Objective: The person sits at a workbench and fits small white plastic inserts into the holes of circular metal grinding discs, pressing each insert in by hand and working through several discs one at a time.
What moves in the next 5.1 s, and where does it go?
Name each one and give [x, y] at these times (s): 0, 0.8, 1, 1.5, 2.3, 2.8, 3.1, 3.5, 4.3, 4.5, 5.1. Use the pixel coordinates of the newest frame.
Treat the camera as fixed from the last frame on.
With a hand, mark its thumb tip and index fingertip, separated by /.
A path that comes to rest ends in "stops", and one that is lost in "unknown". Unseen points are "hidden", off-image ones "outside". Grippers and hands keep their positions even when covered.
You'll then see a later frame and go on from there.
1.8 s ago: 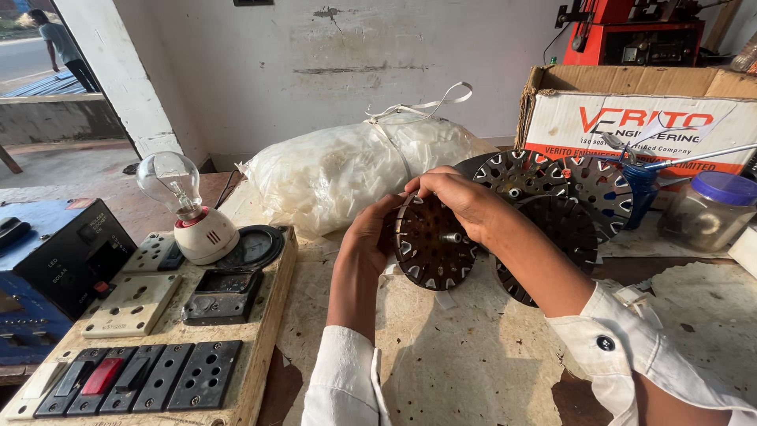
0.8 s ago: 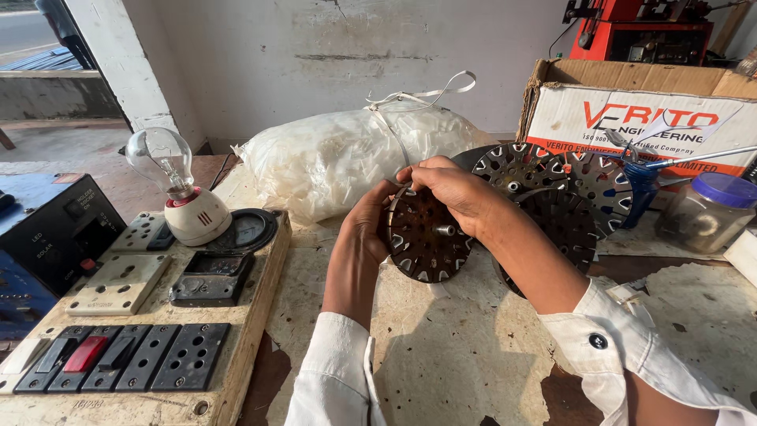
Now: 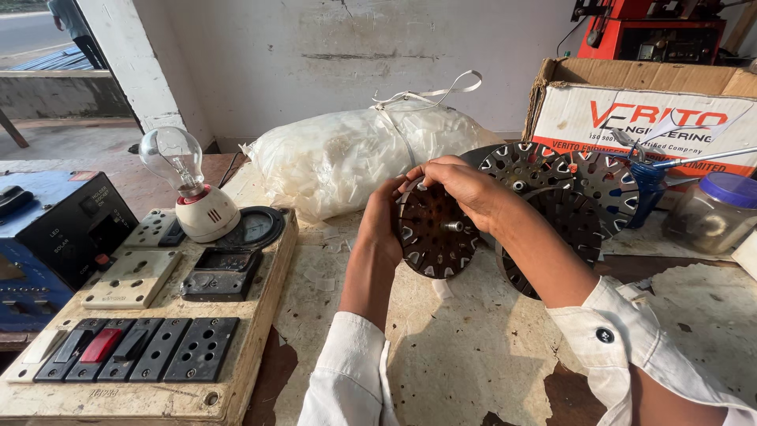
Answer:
dark slotted metal disc with shaft: [438, 228] [432, 239] [432, 244] [428, 248] [425, 260] [423, 267] [424, 274] [413, 297] [414, 311] [420, 310] [425, 316]
small white plastic insert: hidden hidden hidden hidden hidden hidden [253, 335] [332, 242] [371, 259] [388, 273] [386, 281]
left hand: [401, 172]/[418, 180] [402, 178]/[410, 197] [400, 184]/[418, 195] [378, 189]/[403, 190] [362, 208]/[388, 216] [362, 223]/[381, 224] [364, 230]/[376, 224] [366, 239]/[369, 227] [356, 247]/[363, 239] [367, 252]/[380, 240] [371, 260]/[392, 257]
right hand: [419, 172]/[409, 181] [411, 178]/[414, 192] [410, 180]/[415, 191] [290, 287]/[273, 284] [296, 317]/[274, 312] [278, 326]/[268, 328] [255, 324]/[252, 317] [334, 238]/[336, 230] [372, 273]/[366, 252] [394, 273]/[392, 260] [396, 285]/[399, 273]

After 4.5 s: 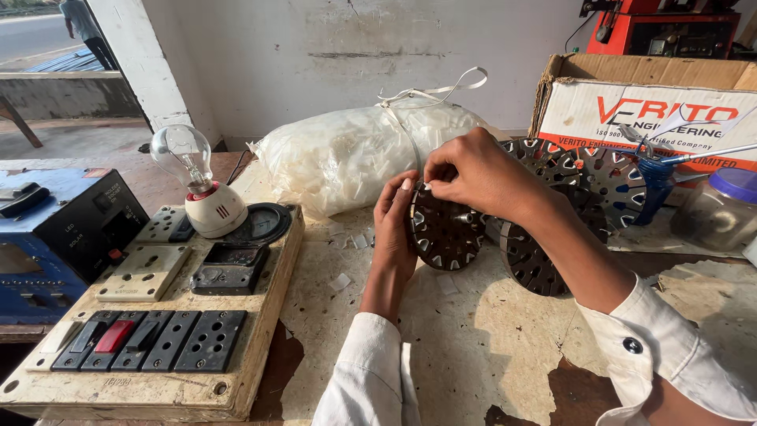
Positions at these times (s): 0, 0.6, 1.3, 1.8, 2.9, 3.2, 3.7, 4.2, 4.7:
dark slotted metal disc with shaft: [447, 224] [450, 229] [456, 232] [462, 237] [460, 234] [458, 235] stops
small white plastic insert: [425, 187] [423, 194] [441, 199] [443, 197] hidden hidden hidden hidden hidden
left hand: [405, 178]/[414, 171] [408, 184]/[423, 186] [437, 196]/[433, 194] [441, 197]/[436, 202] [436, 196]/[427, 199] [433, 196]/[423, 198] [428, 196]/[421, 201] [427, 203]/[422, 202] [427, 204]/[424, 202]
right hand: [429, 185]/[427, 177] [431, 196]/[432, 189] [451, 231]/[434, 168] [458, 237]/[436, 182] [453, 226]/[445, 184] [452, 223]/[441, 182] [448, 226]/[438, 184] [443, 236]/[439, 186] [450, 231]/[441, 187]

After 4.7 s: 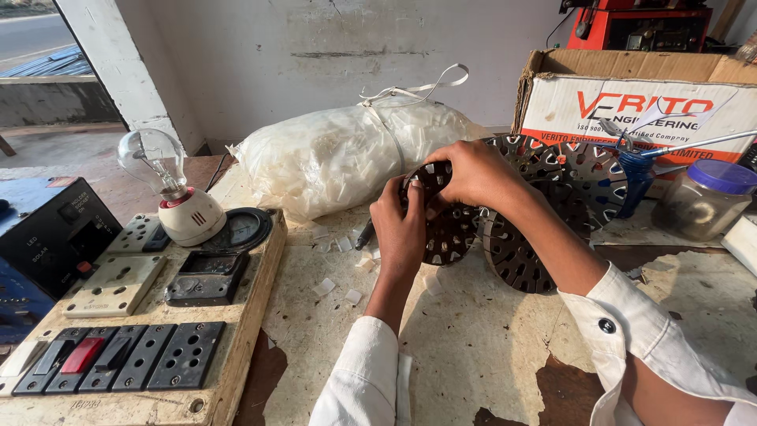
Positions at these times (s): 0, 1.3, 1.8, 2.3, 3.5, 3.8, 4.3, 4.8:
dark slotted metal disc with shaft: [444, 214] [427, 210] [427, 208] hidden hidden hidden hidden hidden
left hand: [415, 179]/[412, 179] [391, 185]/[388, 185] [380, 184]/[387, 184] unknown
right hand: [437, 206]/[427, 166] [466, 115]/[450, 121] [368, 177]/[362, 175] [334, 243]/[341, 236] [348, 235]/[351, 238] stops

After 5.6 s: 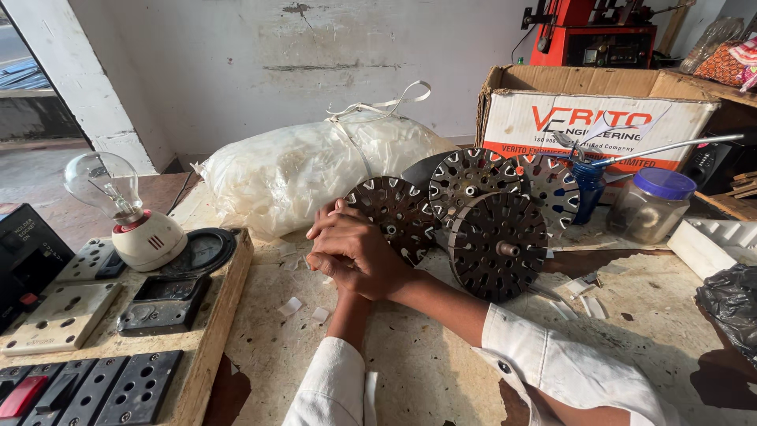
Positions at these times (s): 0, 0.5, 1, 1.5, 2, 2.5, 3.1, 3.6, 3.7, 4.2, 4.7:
dark slotted metal disc with shaft: hidden hidden hidden [381, 231] [400, 226] [379, 237] stops
small white plastic insert: hidden hidden hidden [262, 304] [294, 208] [455, 155] [493, 185] [487, 195] [484, 199] [473, 200] [470, 205]
right hand: [313, 265]/[318, 264] [301, 274]/[302, 260] [286, 318]/[271, 309] [274, 299]/[266, 296] [307, 228]/[299, 207] [449, 166]/[456, 138] [488, 190]/[494, 175] [492, 192]/[501, 186] [488, 198]/[494, 184] [473, 204]/[475, 196] [477, 212]/[469, 200]

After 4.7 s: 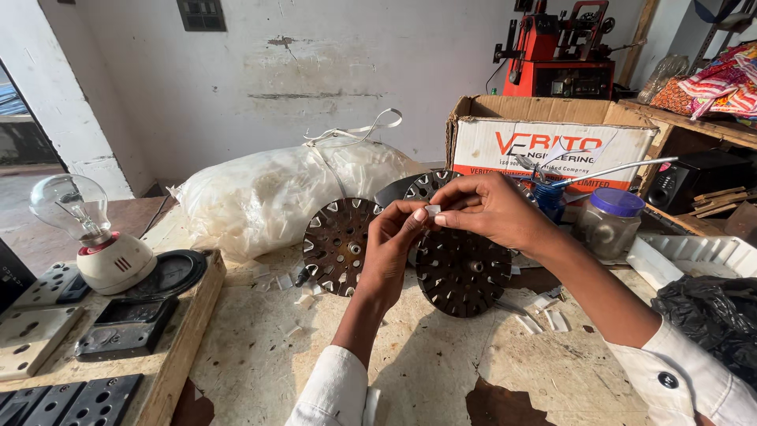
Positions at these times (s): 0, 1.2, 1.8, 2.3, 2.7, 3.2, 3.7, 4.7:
dark slotted metal disc with shaft: [464, 266] [460, 264] [453, 264] stops
small white plastic insert: [432, 213] [442, 229] [439, 224] [429, 217] [427, 220] [441, 221] hidden hidden
left hand: [423, 211]/[430, 210] [420, 226]/[437, 230] [439, 227]/[429, 225] [411, 223]/[426, 218] [412, 223]/[429, 221] [447, 220]/[432, 214] [439, 218]/[427, 218] [402, 211]/[425, 218]
right hand: [438, 220]/[432, 209] [444, 230]/[446, 222] [443, 224]/[447, 216] [441, 218]/[448, 217] [434, 225]/[441, 220] [438, 266]/[428, 216] [441, 265]/[432, 223] [441, 224]/[425, 217]

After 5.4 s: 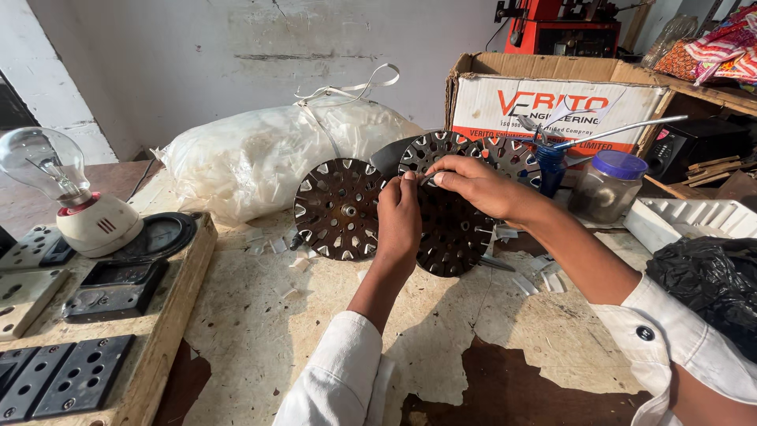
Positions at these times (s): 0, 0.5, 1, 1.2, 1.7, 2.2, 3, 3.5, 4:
small white plastic insert: hidden hidden hidden hidden hidden [280, 156] [415, 155] [411, 167] [414, 179]
left hand: [406, 174]/[424, 185] [408, 173]/[421, 186] [357, 161]/[354, 150] [236, 179]/[233, 173] [260, 233]/[245, 223] [279, 140]/[283, 146] [406, 147]/[413, 160] [404, 168]/[409, 158] [406, 174]/[407, 174]
right hand: [424, 175]/[415, 175] [430, 176]/[420, 174] [425, 188]/[427, 176] [443, 178]/[442, 169] [443, 180]/[442, 172] [441, 178]/[440, 171] [427, 168]/[423, 143] [421, 175]/[414, 161] [421, 187]/[411, 166]

